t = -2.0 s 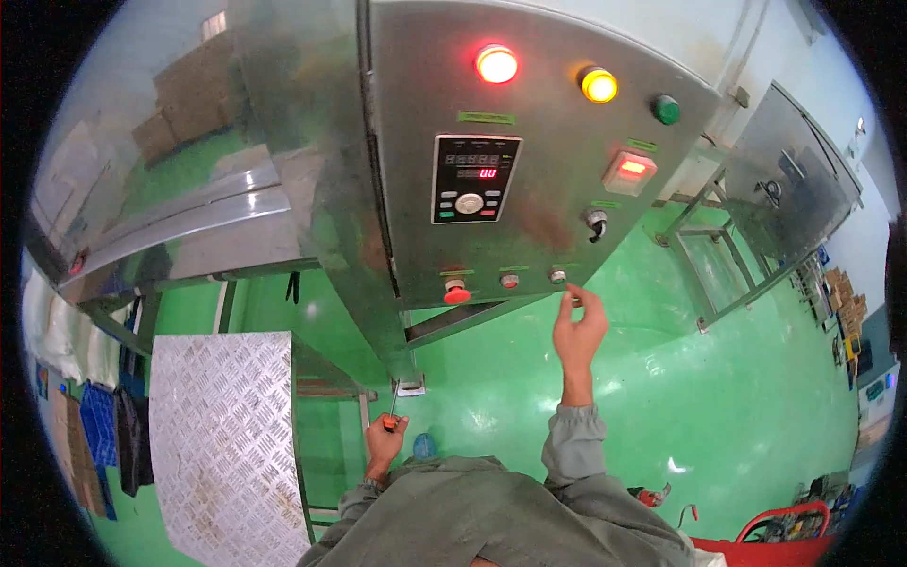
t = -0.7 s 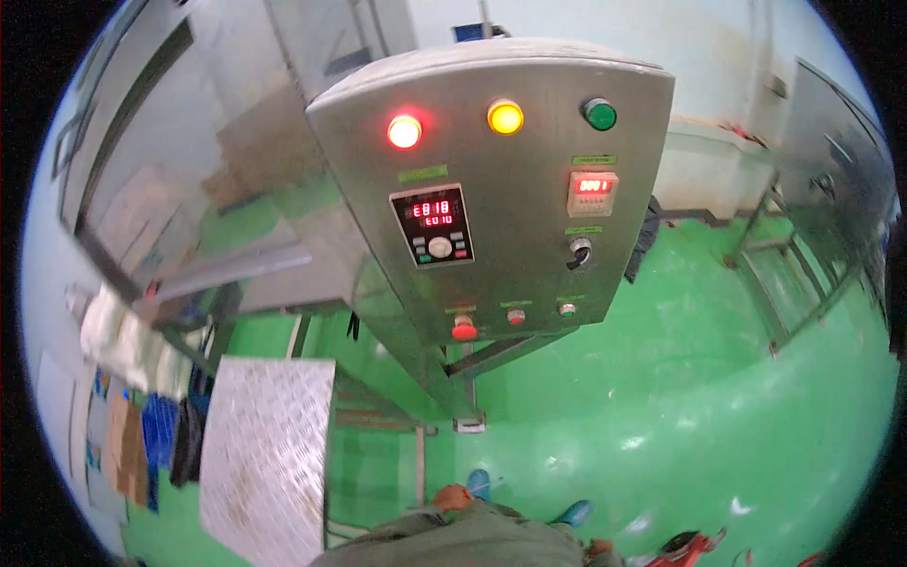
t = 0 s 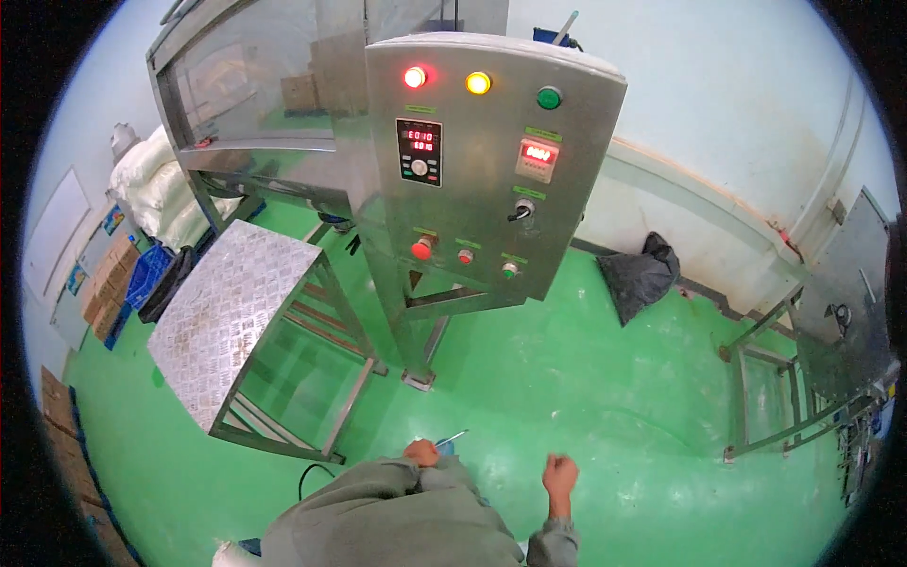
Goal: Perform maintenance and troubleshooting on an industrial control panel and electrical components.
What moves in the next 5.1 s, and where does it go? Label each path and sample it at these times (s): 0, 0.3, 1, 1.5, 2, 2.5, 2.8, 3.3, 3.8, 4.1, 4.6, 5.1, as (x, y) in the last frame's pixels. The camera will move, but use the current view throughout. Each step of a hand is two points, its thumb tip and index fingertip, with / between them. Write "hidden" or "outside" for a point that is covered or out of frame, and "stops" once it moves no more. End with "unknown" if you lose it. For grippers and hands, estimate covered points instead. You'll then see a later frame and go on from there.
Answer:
orange-handled screwdriver: (444, 442) (416, 438) (407, 278) (407, 289) (368, 441) (375, 484) (376, 488) (371, 493) (376, 507) (383, 512) (395, 509) (401, 521)
metal door latch: hidden hidden hidden hidden hidden (585, 214) (587, 211) (564, 208) (576, 209) stops
left hand: (428, 453)/(418, 452) (424, 439)/(420, 441) (428, 264)/(420, 272) (422, 275)/(415, 300) (382, 445)/(370, 459) (394, 486)/(380, 498) (394, 492)/(381, 505) (385, 499)/(369, 509) (391, 509)/(377, 521) (396, 511)/(387, 523) (412, 511)/(406, 527) (417, 523)/(414, 541)
right hand: (550, 454)/(554, 469) (551, 262)/(558, 279) (538, 233)/(558, 241) (585, 304)/(605, 286) (571, 237)/(591, 205) (565, 233)/(592, 201) (568, 237)/(607, 226) (538, 246)/(560, 235) (553, 227)/(582, 212) (558, 225)/(591, 207) (557, 227)/(597, 205) (566, 229)/(596, 219)

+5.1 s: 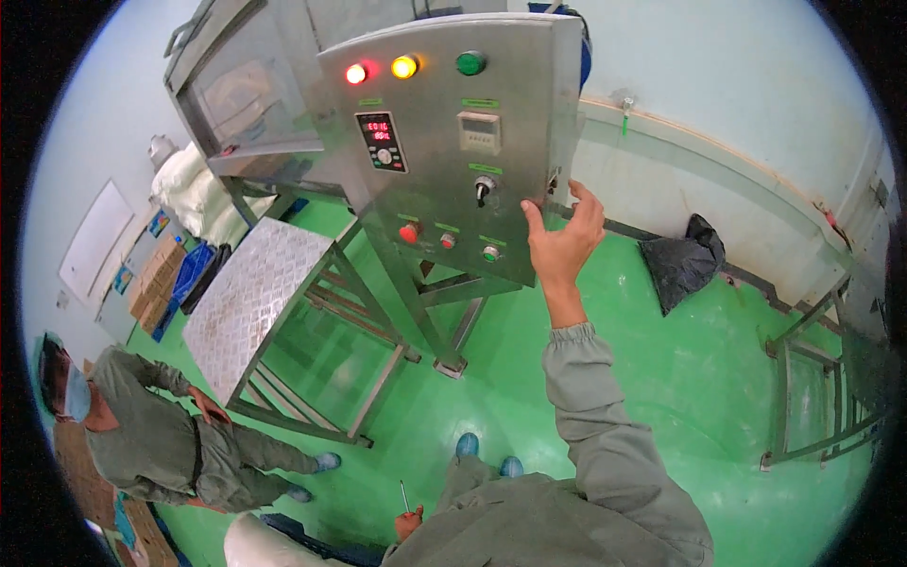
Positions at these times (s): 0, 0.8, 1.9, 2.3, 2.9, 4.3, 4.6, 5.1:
orange-handled screwdriver: (405, 503) (362, 419) (311, 391) (342, 411) (496, 341) (306, 368) (291, 369) (289, 369)
steel control panel door with lights and buttons: (439, 153) (302, 210) (262, 220) (267, 221) (279, 220) (306, 216) (291, 216) (287, 217)
left hand: (421, 507)/(416, 524) (371, 410)/(365, 404) (320, 371)/(316, 369) (340, 395)/(349, 396) (347, 371)/(318, 366) (352, 350)/(322, 350) (333, 351)/(313, 353) (335, 347)/(316, 347)
right hand: (532, 201)/(567, 187) (453, 359)/(468, 353) (545, 467)/(553, 469) (472, 438)/(479, 429) (488, 369)/(488, 368) (451, 112)/(453, 119) (441, 99)/(440, 107) (460, 95)/(456, 95)

